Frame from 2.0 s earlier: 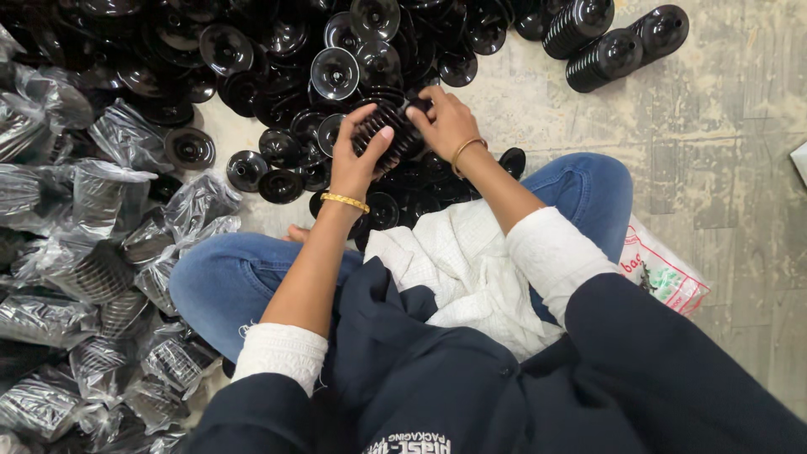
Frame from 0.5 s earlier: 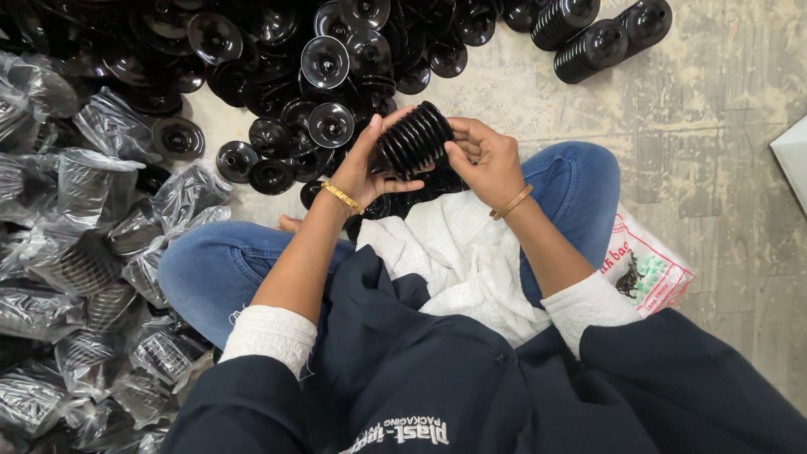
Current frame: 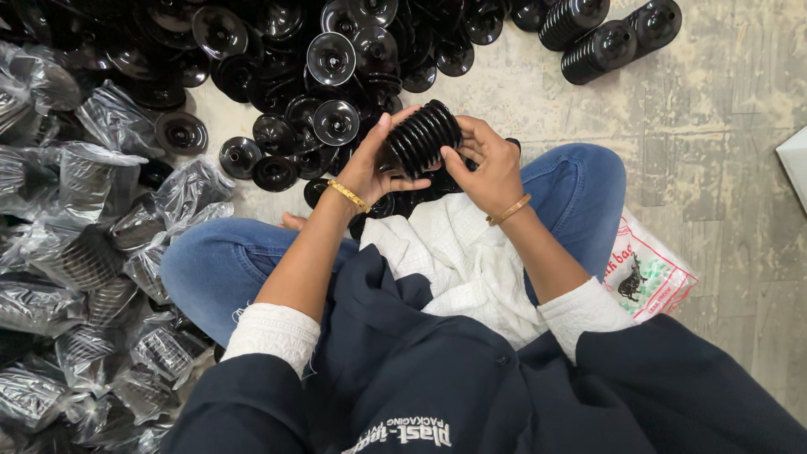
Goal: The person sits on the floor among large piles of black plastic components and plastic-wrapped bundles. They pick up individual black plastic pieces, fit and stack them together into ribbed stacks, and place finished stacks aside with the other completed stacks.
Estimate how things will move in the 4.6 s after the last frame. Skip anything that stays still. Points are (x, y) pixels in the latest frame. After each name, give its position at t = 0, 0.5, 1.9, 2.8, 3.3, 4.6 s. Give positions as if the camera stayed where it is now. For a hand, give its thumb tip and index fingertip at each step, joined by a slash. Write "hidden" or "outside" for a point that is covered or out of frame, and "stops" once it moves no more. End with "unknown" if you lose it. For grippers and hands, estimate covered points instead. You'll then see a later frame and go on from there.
ribbed stack of black discs: (422, 137) (423, 133) (417, 138) (421, 140) (424, 138) (631, 33)
left hand: (382, 113)/(417, 108) (381, 111)/(416, 105) (397, 132)/(399, 108) (404, 139)/(408, 121) (414, 146)/(407, 117) (415, 150)/(430, 138)
right hand: (444, 152)/(452, 119) (430, 169)/(455, 103) (450, 153)/(446, 124) (440, 155)/(446, 124) (432, 159)/(447, 119) (602, 61)/(610, 64)

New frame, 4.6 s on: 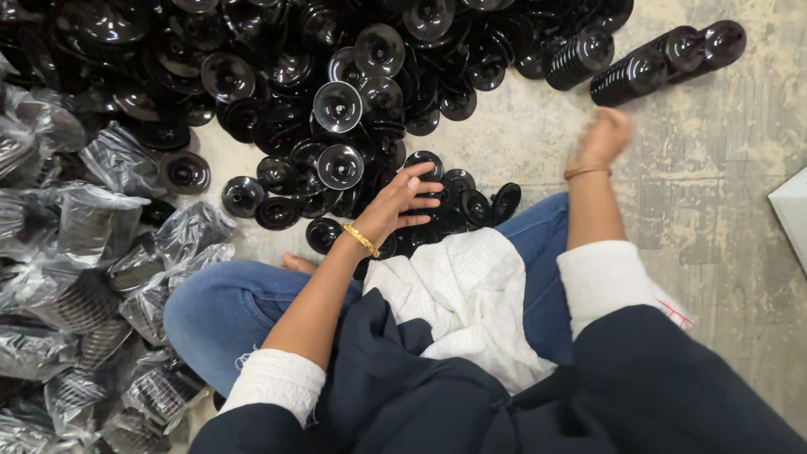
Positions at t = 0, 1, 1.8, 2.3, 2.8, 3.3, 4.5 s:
black plastic disc: (185, 173) (185, 173) (218, 175) hidden hidden hidden hidden
black plastic disc: (242, 197) (210, 174) hidden hidden hidden hidden hidden
left hand: (416, 180)/(430, 166) (261, 109)/(215, 94) (212, 114)/(191, 112) (289, 106)/(288, 88) (213, 131)/(184, 114) (372, 148)/(366, 109) (209, 108)/(176, 93)
right hand: (598, 95)/(606, 97) (465, 154)/(468, 127) (456, 169)/(457, 162) (457, 162)/(463, 136) (452, 169)/(462, 138) (447, 165)/(472, 114) (476, 153)/(460, 141)

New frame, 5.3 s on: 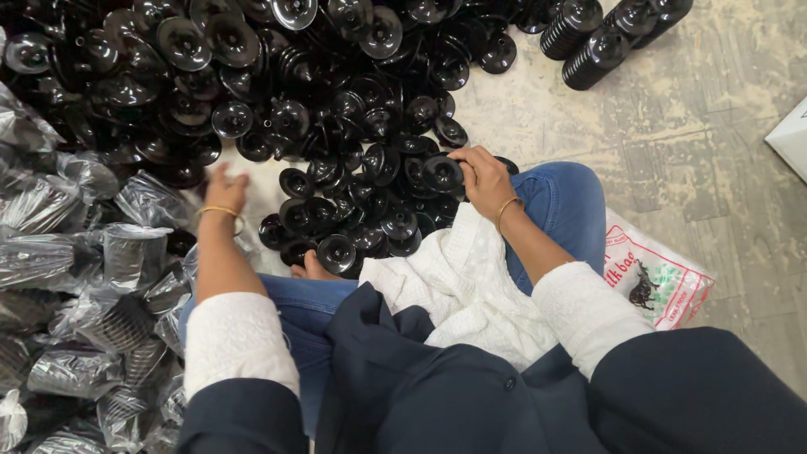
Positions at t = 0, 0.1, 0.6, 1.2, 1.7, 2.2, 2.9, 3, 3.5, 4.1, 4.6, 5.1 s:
black plastic disc: hidden (200, 192) (200, 192) (200, 192) (200, 192) (200, 192) (204, 197) (219, 193) (224, 171) stops
left hand: (251, 166)/(229, 150) (276, 168)/(270, 151) (323, 191)/(312, 169) (318, 172)/(311, 150) (318, 165)/(316, 153) (372, 213)/(373, 201) (258, 178)/(226, 156) (280, 169)/(262, 147) (295, 220)/(258, 203) (287, 149)/(275, 140) (310, 208)/(284, 182) (282, 159)/(271, 147)
right hand: (465, 163)/(453, 155) (465, 163)/(452, 154) (449, 172)/(447, 165) (456, 154)/(454, 127) (432, 227)/(440, 220) (410, 239)/(387, 200) (414, 226)/(393, 204) (413, 225)/(393, 204) (411, 219)/(390, 197) (412, 214)/(391, 193) (411, 211)/(391, 190) (470, 161)/(469, 151)

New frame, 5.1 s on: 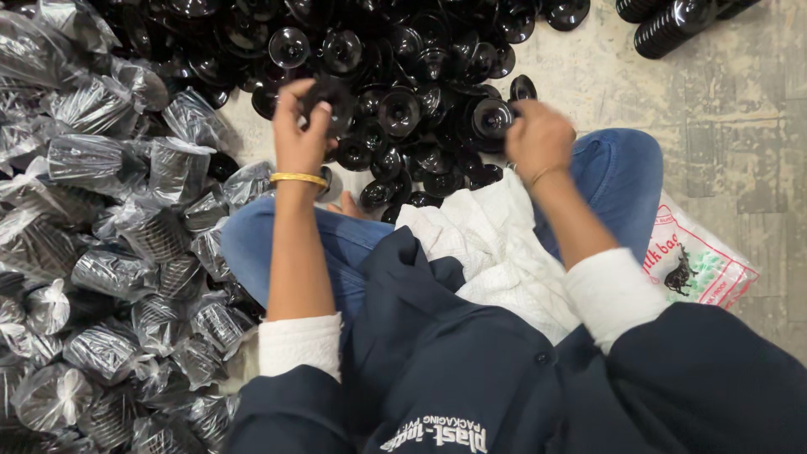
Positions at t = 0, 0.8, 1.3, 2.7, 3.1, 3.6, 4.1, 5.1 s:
ribbed stack of black discs: (327, 106) (397, 111) (397, 114) (412, 124) (399, 115) (415, 128) (416, 126) (418, 133)
black plastic disc: (493, 120) (456, 122) hidden hidden hidden hidden hidden hidden
left hand: (325, 104)/(315, 90) (399, 121)/(388, 90) (398, 112)/(392, 97) (432, 138)/(423, 101) (419, 132)/(396, 87) (440, 149)/(428, 100) (432, 137)/(423, 95) (436, 148)/(425, 102)
right hand: (513, 131)/(514, 121) (472, 146)/(477, 96) (467, 150)/(468, 123) (455, 151)/(447, 133) (474, 144)/(468, 117) (477, 125)/(473, 111) (445, 143)/(438, 127) (446, 159)/(439, 133)

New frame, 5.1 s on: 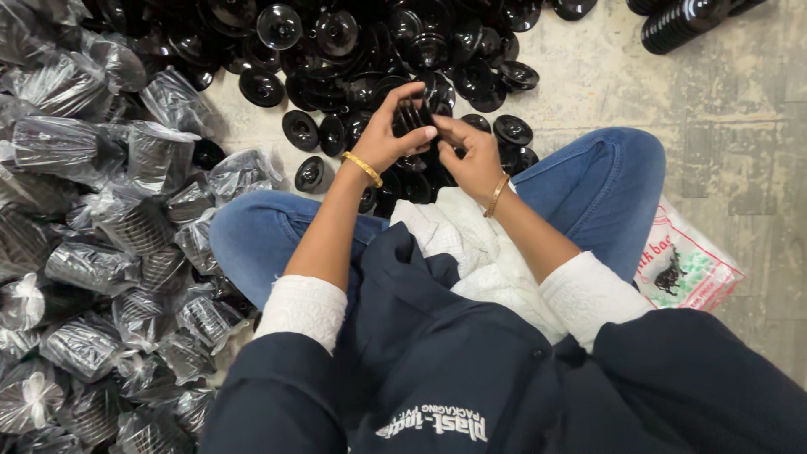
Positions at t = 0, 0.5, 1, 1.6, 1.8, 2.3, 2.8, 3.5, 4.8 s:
black plastic disc: (512, 130) (512, 130) (507, 127) (496, 123) (496, 121) (499, 121) (503, 117) (502, 114) (509, 114)
right hand: (441, 146)/(435, 118) (442, 159)/(432, 127) (509, 117)/(511, 102) (488, 127)/(490, 111) (493, 127)/(494, 103) (506, 126)/(497, 106) (515, 120)/(507, 96) (501, 120)/(499, 90) (493, 116)/(511, 86)

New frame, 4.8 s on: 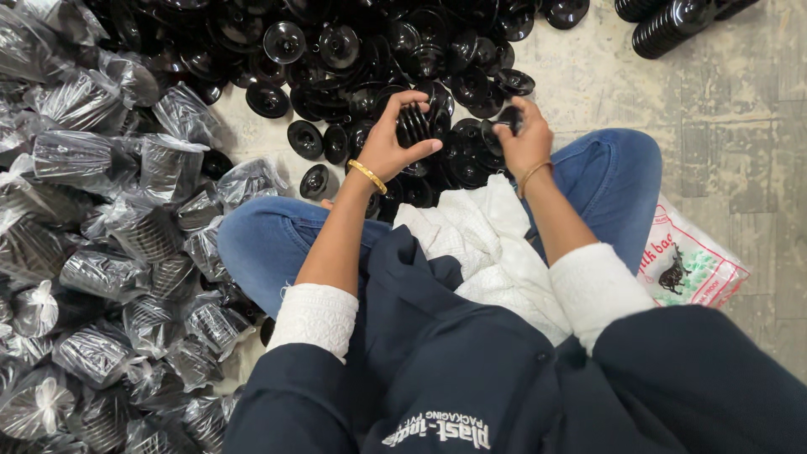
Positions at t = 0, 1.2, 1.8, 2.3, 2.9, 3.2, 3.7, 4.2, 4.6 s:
ribbed stack of black discs: (412, 126) (425, 135) (405, 124) (416, 140) (426, 146) (420, 144) (428, 146) stops
black plastic disc: (507, 124) (440, 131) hidden hidden hidden hidden hidden hidden hidden
black plastic disc: (514, 82) (514, 82) (514, 82) (514, 82) (514, 82) (511, 102) (451, 140) hidden hidden
left hand: (438, 147)/(423, 99) (442, 156)/(432, 104) (428, 140)/(402, 96) (442, 156)/(424, 109) (445, 165)/(430, 119) (442, 165)/(427, 118) (438, 159)/(428, 121) stops
right hand: (492, 126)/(509, 96) (436, 151)/(436, 135) (514, 118)/(517, 102) (484, 140)/(480, 127) (479, 143)/(467, 119) (504, 122)/(500, 101) (467, 168)/(459, 142) (474, 139)/(469, 119) (468, 162)/(462, 128)

